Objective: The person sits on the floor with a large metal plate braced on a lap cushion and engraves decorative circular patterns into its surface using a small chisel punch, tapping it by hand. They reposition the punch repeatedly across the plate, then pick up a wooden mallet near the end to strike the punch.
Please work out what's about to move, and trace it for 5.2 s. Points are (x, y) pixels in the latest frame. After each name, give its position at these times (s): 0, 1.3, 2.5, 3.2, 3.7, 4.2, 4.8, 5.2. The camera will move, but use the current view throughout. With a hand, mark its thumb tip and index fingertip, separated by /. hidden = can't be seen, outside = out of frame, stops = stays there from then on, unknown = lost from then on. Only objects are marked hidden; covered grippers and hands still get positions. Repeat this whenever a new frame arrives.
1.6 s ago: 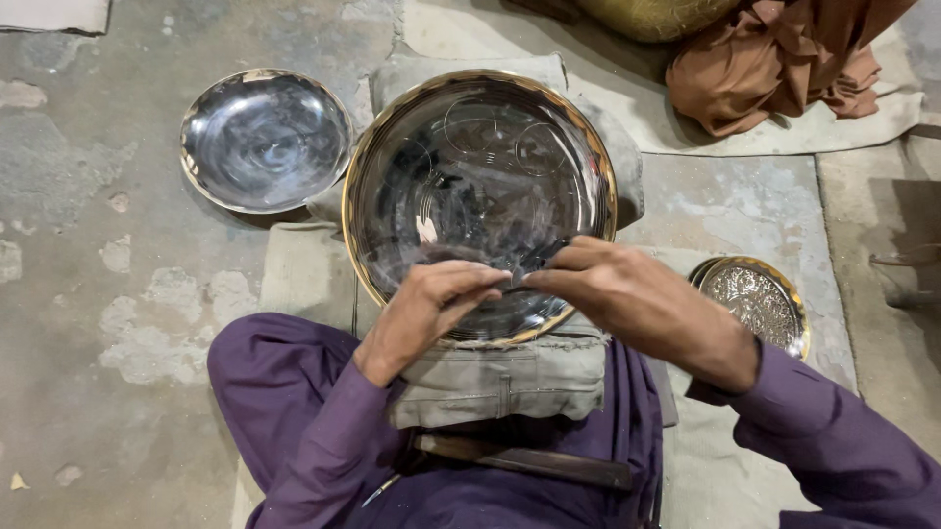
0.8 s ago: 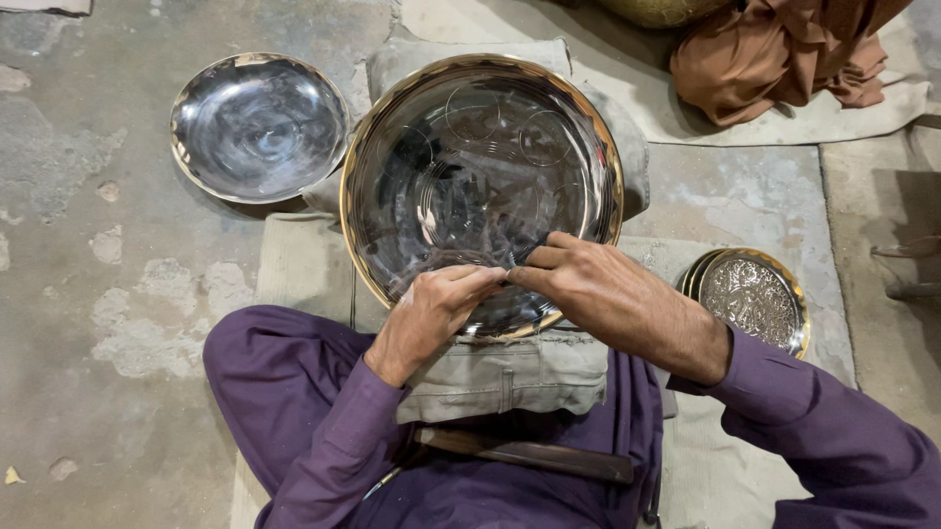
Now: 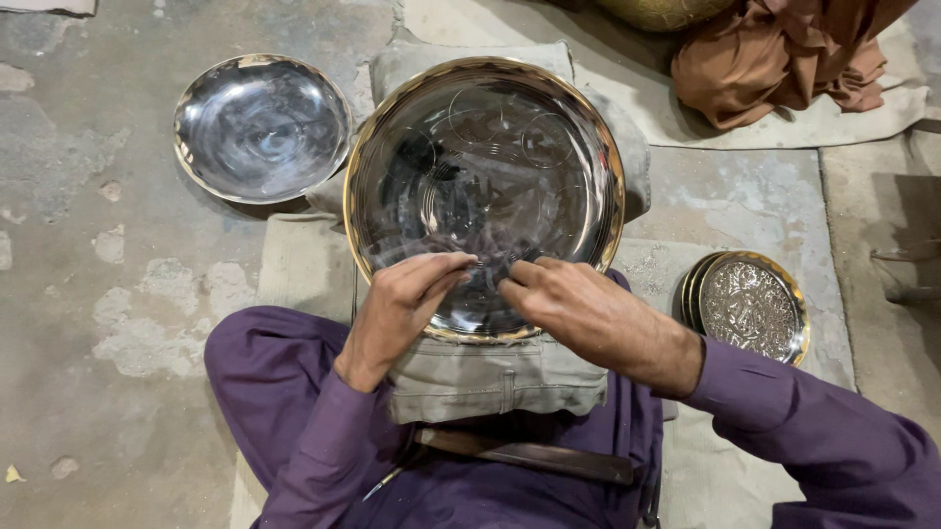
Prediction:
dark metal divider tool: (497, 275) (487, 277) (478, 272) hidden hidden hidden hidden hidden
left hand: (464, 281)/(468, 255) (479, 304)/(490, 275) (465, 293)/(471, 271) (465, 300)/(484, 276) (449, 307)/(458, 296) (456, 301)/(452, 292) (459, 315)/(453, 312) (459, 301)/(449, 303)
right hand: (534, 302)/(523, 289) (512, 302)/(499, 282) (507, 286)/(505, 278) (493, 288)/(470, 267) (483, 315)/(473, 301) (479, 303)/(468, 294) (456, 294)/(419, 283) (463, 294)/(435, 274)

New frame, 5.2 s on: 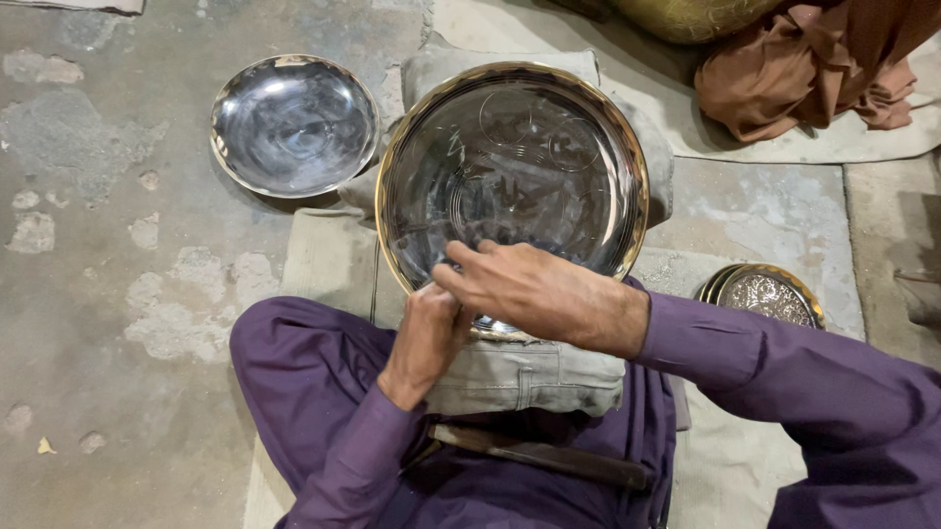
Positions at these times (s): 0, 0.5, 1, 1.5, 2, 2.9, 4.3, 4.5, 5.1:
left hand: (475, 300)/(466, 302) (495, 284)/(498, 263) (490, 286)/(504, 245) (484, 293)/(501, 269) (485, 292)/(490, 282) (482, 307)/(486, 290) (478, 304)/(497, 287) (451, 308)/(458, 279) (437, 299)/(474, 279)
right hand: (482, 292)/(456, 271) (496, 272)/(491, 253) (493, 272)/(493, 248) (489, 273)/(492, 247) (487, 259)/(501, 250) (479, 270)/(454, 253) (495, 337)/(511, 333) (460, 318)/(465, 317) (518, 274)/(520, 269)

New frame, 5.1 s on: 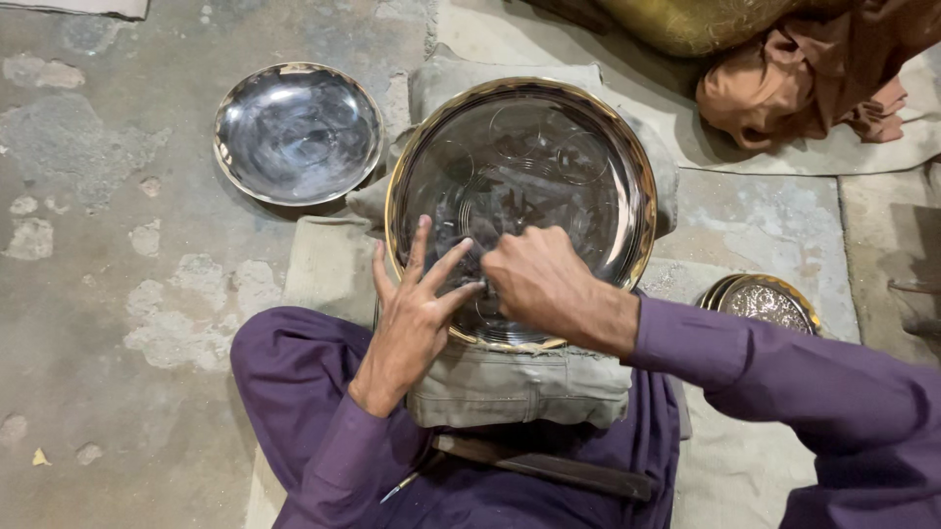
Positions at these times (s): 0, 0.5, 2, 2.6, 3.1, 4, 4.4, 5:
dark metal divider tool: (482, 276) (481, 275) (669, 153) (547, 289) (538, 287) (534, 286) (518, 281) (516, 293)
left hand: (441, 308)/(478, 288) (446, 300)/(479, 286) (432, 324)/(411, 335) (521, 308)/(534, 282) (521, 306)/(530, 284) (517, 308)/(529, 284) (492, 293)/(496, 269) (506, 310)/(514, 290)
right hand: (522, 283)/(524, 278) (515, 296)/(514, 288) (621, 180)/(658, 160) (589, 301)/(556, 278) (576, 295)/(556, 284) (575, 297)/(551, 282) (554, 310)/(538, 294) (546, 320)/(533, 300)

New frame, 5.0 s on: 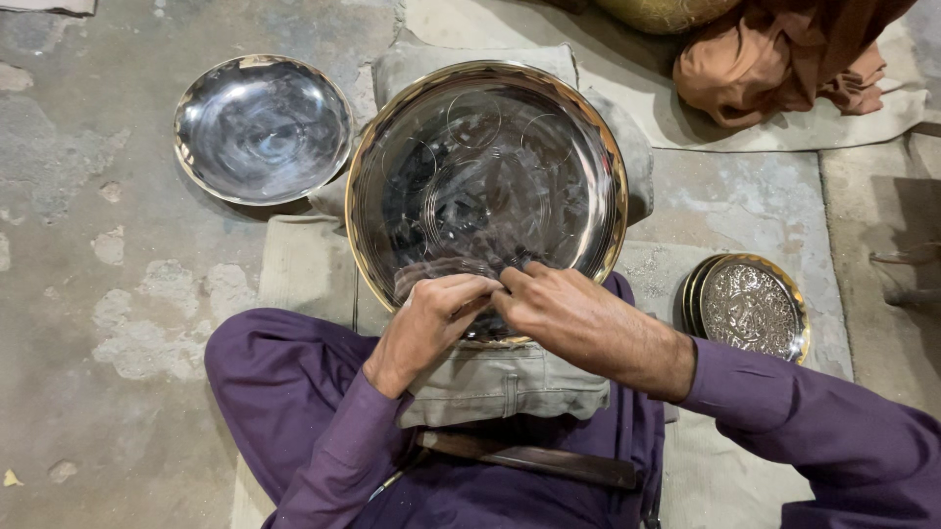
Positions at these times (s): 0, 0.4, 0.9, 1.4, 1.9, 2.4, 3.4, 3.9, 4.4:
dark metal divider tool: (496, 285) (491, 280) (485, 274) (479, 268) (480, 272) (479, 273) (496, 280) stops
left hand: (487, 303)/(494, 282) (490, 309)/(493, 291) (478, 303)/(494, 289) (426, 262)/(430, 239) (462, 293)/(470, 269) (473, 303)/(477, 278) (458, 316)/(468, 300) (436, 285)/(445, 264) (443, 291)/(452, 267)
right hand: (527, 311)/(513, 292) (525, 310)/(509, 287) (505, 293)/(497, 281) (513, 294)/(507, 285) (513, 295)/(498, 281) (509, 299)/(501, 287) (494, 317)/(469, 299) (506, 313)/(513, 279) (510, 311)/(520, 284)

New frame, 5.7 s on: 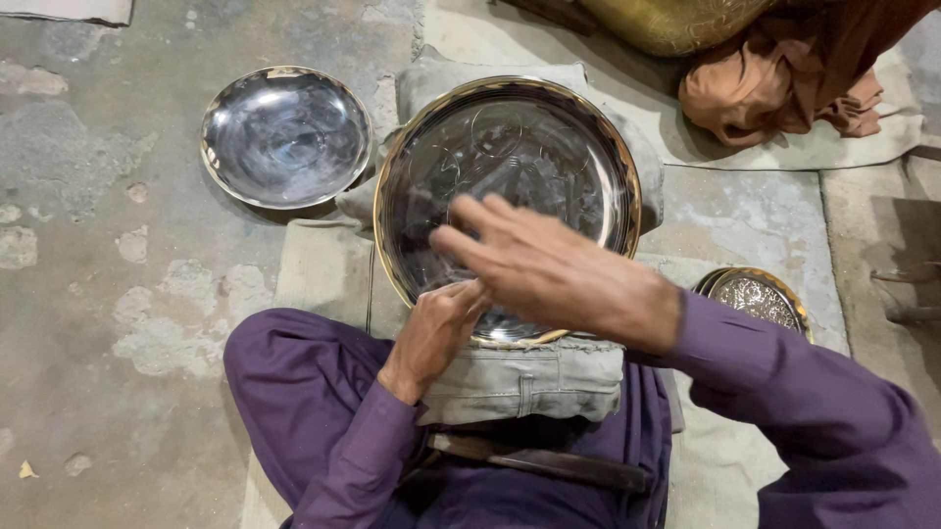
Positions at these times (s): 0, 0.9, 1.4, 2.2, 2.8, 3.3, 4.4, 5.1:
left hand: (489, 302)/(496, 277) (487, 301)/(497, 284) (482, 303)/(484, 298) (474, 313)/(478, 303) (489, 314)/(494, 302) (488, 330)/(481, 304) (448, 307)/(464, 280) (452, 303)/(485, 283)
right hand: (494, 270)/(449, 232) (507, 286)/(456, 247) (489, 296)/(430, 255) (474, 287)/(494, 282) (515, 297)/(474, 273) (469, 303)/(476, 301) (471, 338)/(480, 331) (522, 286)/(525, 284)

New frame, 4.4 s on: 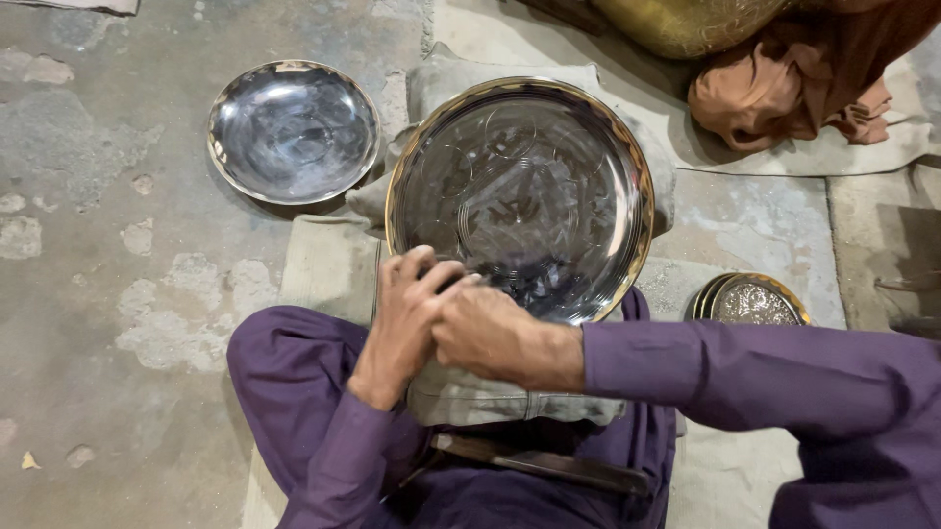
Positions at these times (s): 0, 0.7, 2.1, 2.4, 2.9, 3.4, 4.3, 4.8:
dark metal divider tool: hidden (495, 276) (678, 157) (624, 247) (522, 291) stops
left hand: (454, 307)/(470, 279) (458, 303)/(491, 284) (413, 309)/(406, 315) (440, 288)/(440, 275) (500, 307)/(513, 285) (491, 313)/(510, 285) (494, 312)/(509, 289) (475, 293)/(486, 271)
right hand: (475, 338)/(484, 331) (527, 287)/(531, 285) (634, 173)/(668, 159) (618, 269)/(602, 240) (568, 305)/(528, 284) (566, 305)/(527, 282) (568, 307)/(527, 284) (561, 306)/(530, 284)

